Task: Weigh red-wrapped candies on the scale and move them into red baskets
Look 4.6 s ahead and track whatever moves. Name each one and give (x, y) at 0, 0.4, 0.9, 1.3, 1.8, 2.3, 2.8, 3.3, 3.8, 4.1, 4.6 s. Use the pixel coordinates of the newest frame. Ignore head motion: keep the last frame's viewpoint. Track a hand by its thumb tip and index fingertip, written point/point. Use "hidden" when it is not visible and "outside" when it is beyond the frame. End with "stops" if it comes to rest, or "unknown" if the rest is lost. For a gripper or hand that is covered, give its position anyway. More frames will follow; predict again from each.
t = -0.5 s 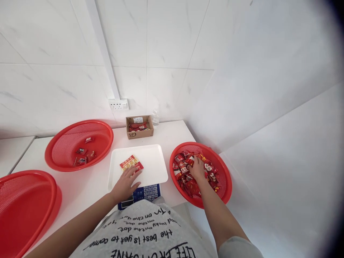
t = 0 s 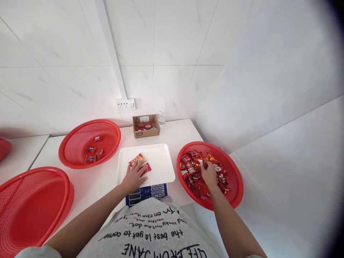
small red packet with white lettering: (146, 168) (145, 175) (145, 173) (142, 174) (138, 175) stops
red snack packet with yellow picture: (204, 164) (169, 162) (157, 163) (158, 163) (153, 168) stops
large red-orange snack packet: hidden hidden hidden (198, 186) (196, 184) (190, 175) (159, 188) (158, 181) (160, 178) (152, 167) (149, 152)
left hand: (146, 177)/(147, 166) (143, 179)/(147, 174) (146, 174)/(145, 162) (157, 174)/(159, 163) (152, 180)/(154, 173) (153, 185)/(155, 181) (159, 186)/(161, 185) (158, 183)/(157, 178) (155, 177)/(154, 178) (149, 165)/(147, 167) (149, 151)/(145, 153)
right hand: (202, 164)/(203, 162) (175, 162)/(176, 155) (188, 176)/(188, 168) (195, 188)/(199, 179) (198, 188)/(196, 180) (195, 175)/(196, 165) (164, 186)/(162, 187) (161, 184)/(164, 190) (164, 183)/(165, 188) (167, 183)/(166, 182) (174, 182)/(172, 182)

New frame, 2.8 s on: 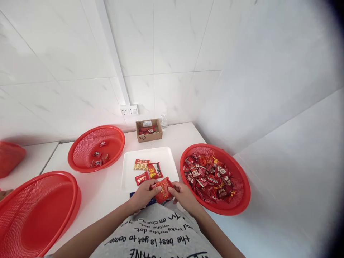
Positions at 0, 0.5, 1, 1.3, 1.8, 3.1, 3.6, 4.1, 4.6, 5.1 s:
large red-orange snack packet: (163, 190) (162, 182) (163, 180) (155, 169) (152, 154) (208, 190) stops
small red sachet with white circle: hidden hidden hidden hidden hidden hidden hidden hidden (213, 172) (171, 161)
left hand: (162, 186)/(164, 186) (161, 183)/(161, 179) (158, 177)/(158, 179) (152, 166)/(151, 168) (152, 154)/(148, 155) (153, 180)/(153, 179) (155, 181)/(154, 180) (156, 182)/(155, 181) (157, 183)/(155, 182) (157, 187)/(157, 185)
right hand: (167, 187)/(165, 188) (164, 185)/(168, 191) (167, 183)/(168, 189) (171, 184)/(169, 184) (177, 182)/(175, 183) (209, 177)/(212, 173) (215, 182)/(210, 180) (210, 178)/(211, 175) (211, 173)/(211, 171) (174, 162)/(175, 161)

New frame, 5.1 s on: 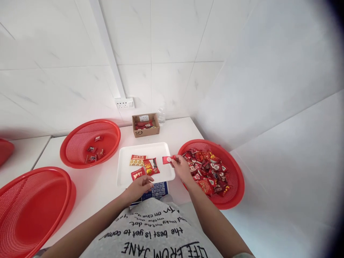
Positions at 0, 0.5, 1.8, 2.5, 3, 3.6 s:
red and yellow biscuit packet: (138, 161) (138, 161) (138, 161) (141, 154) (144, 154) (144, 154)
small red packet with white lettering: (138, 173) (140, 172) (138, 167) (139, 164) stops
small red sachet with white circle: (167, 160) (154, 158) stops
large red plastic basket: (31, 211) (31, 211) (31, 211) (31, 211) (31, 211) (11, 225)
left hand: (153, 184)/(154, 182) (137, 177)/(141, 175) (140, 168)/(136, 158) (156, 167)/(154, 155) (126, 152)/(121, 145) (86, 159)/(64, 160)
right hand: (171, 158)/(171, 157) (173, 169)/(170, 166) (181, 178)/(178, 175) stops

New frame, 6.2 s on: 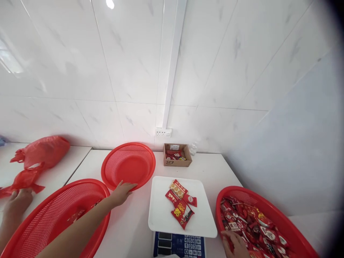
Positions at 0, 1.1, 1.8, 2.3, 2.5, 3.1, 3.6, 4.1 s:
red and yellow biscuit packet: (178, 190) (178, 190) (180, 189) (178, 197) (177, 200) (174, 210) (150, 170) (131, 161)
small red sachet with white circle: (191, 200) (191, 200) (191, 200) (187, 205) (173, 211) hidden hidden hidden
round red plastic basket: (128, 166) (135, 164) stops
left hand: (130, 191)/(137, 185) (182, 212)/(188, 200) (185, 194)/(182, 180) (179, 196)/(184, 193) (164, 180)/(168, 174) (173, 215)/(175, 207) (155, 175)/(153, 169) (165, 200)/(162, 187)

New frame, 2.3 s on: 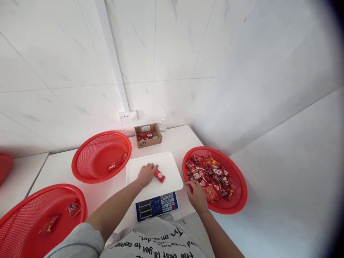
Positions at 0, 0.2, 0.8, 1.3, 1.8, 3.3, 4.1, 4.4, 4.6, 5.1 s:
red and yellow biscuit packet: (152, 172) (152, 175) (151, 183) (122, 158) (100, 155) stops
small red sachet with white circle: (160, 176) (148, 185) hidden hidden hidden hidden hidden hidden hidden hidden
small orange candy: hidden hidden hidden hidden hidden hidden (151, 181) (144, 179) stops
dark red candy packet: hidden hidden hidden hidden hidden hidden (164, 188) (160, 187) (156, 188) (153, 187)
red candy packet with white label: hidden hidden hidden hidden hidden (201, 176) (166, 178) (165, 176) (161, 177) (166, 180)
left hand: (152, 171)/(157, 167) (136, 163)/(139, 157) (148, 188)/(149, 181) (124, 161)/(121, 157) (137, 179)/(133, 169) (151, 189)/(151, 181) (148, 176)/(147, 173) (147, 179)/(145, 175) (154, 186)/(151, 182) (153, 191)/(151, 186)
right hand: (189, 187)/(186, 184) (189, 187)/(186, 184) (189, 187)/(186, 184) (189, 187)/(185, 184) (192, 182)/(190, 173) (196, 178)/(194, 175) (166, 176)/(164, 173) (165, 172)/(163, 171) (162, 173)/(160, 171) (166, 177)/(165, 176)

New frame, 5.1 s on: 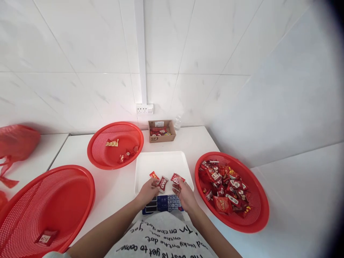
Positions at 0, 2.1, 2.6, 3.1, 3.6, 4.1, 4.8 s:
dark red candy packet: (163, 183) (173, 185) stops
small red and black candy: hidden hidden hidden (167, 194) (155, 173) (160, 174) (159, 168)
left hand: (162, 187)/(160, 182) (158, 195)/(159, 193) (160, 196)/(162, 194) (170, 192)/(168, 199) (155, 182)/(155, 179) (166, 191)/(167, 174) (165, 184)/(165, 171)

